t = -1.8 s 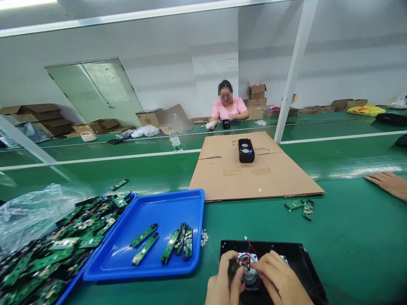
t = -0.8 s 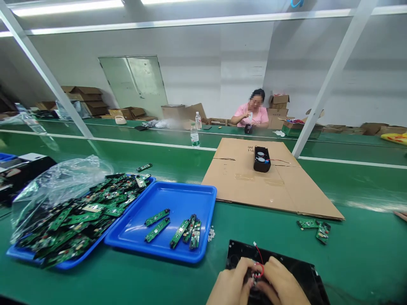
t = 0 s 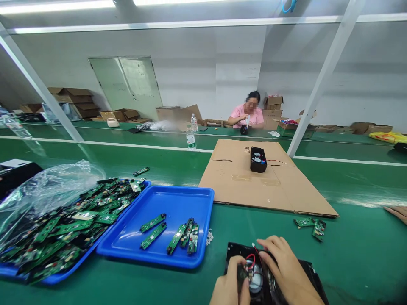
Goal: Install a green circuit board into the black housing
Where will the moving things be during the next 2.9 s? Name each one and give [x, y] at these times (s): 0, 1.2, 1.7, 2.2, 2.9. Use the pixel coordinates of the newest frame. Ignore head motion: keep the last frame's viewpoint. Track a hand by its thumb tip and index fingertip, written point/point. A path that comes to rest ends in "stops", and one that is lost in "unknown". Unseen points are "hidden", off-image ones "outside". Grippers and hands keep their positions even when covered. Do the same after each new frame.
green circuit board: [245, 273] hidden [260, 280] [261, 277] [269, 283]
right hand: [258, 252]/[253, 246] [273, 276]/[272, 287] [299, 284]/[288, 289] [277, 281]/[265, 285] [275, 281]/[263, 278]

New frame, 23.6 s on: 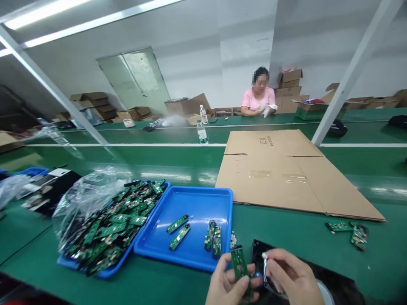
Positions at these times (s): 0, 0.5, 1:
left hand: [247, 276]/[238, 262] [247, 273]/[250, 258] [247, 276]/[241, 262]
right hand: [266, 264]/[259, 263] [278, 274]/[274, 280] [270, 275]/[269, 281]

